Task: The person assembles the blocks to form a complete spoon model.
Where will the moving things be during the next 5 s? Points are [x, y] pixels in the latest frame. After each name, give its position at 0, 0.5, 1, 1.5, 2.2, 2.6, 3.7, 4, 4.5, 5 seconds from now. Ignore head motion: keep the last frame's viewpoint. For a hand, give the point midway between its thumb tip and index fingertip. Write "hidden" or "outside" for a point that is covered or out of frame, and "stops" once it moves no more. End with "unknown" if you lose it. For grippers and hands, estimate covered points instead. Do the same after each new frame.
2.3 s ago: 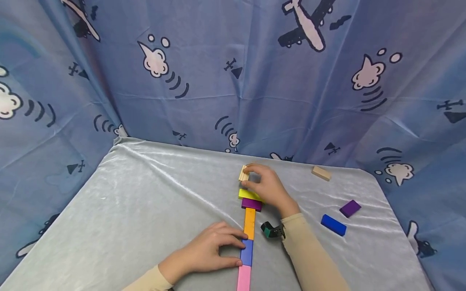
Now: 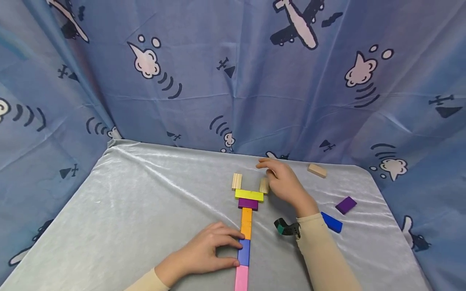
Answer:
dark blue block: [331, 222] [331, 222] [332, 221] [331, 222] [323, 213] [305, 203] [252, 185] stops
right hand: [269, 168] [303, 189] [330, 216] [335, 224] [327, 216] [310, 205] [258, 186] stops

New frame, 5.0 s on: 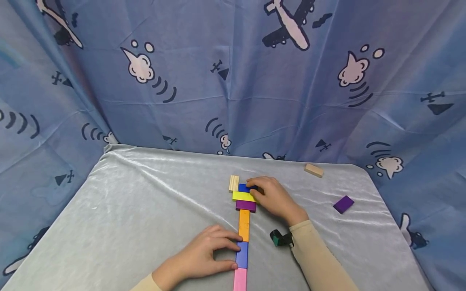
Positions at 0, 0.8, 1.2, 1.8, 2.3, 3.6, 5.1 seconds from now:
dark purple block: [344, 204] [344, 204] [344, 204] [344, 204] [342, 207] [338, 201] [248, 176]
right hand: [255, 188] [275, 187] [303, 195] [335, 202] [344, 206] [342, 200] [254, 178]

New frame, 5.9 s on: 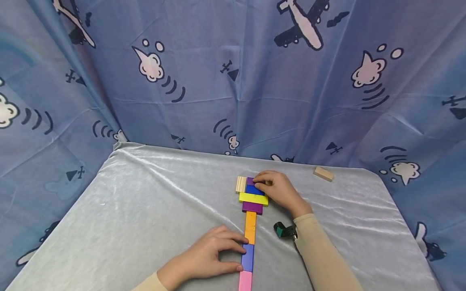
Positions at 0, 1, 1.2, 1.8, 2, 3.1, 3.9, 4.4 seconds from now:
plain natural wood block: [324, 174] [324, 174] [324, 174] [323, 173] [323, 174] [308, 168] [268, 170] [260, 173]
right hand: [261, 183] [300, 163] [314, 162] [329, 169] [331, 172] [316, 168] [276, 170] [268, 172]

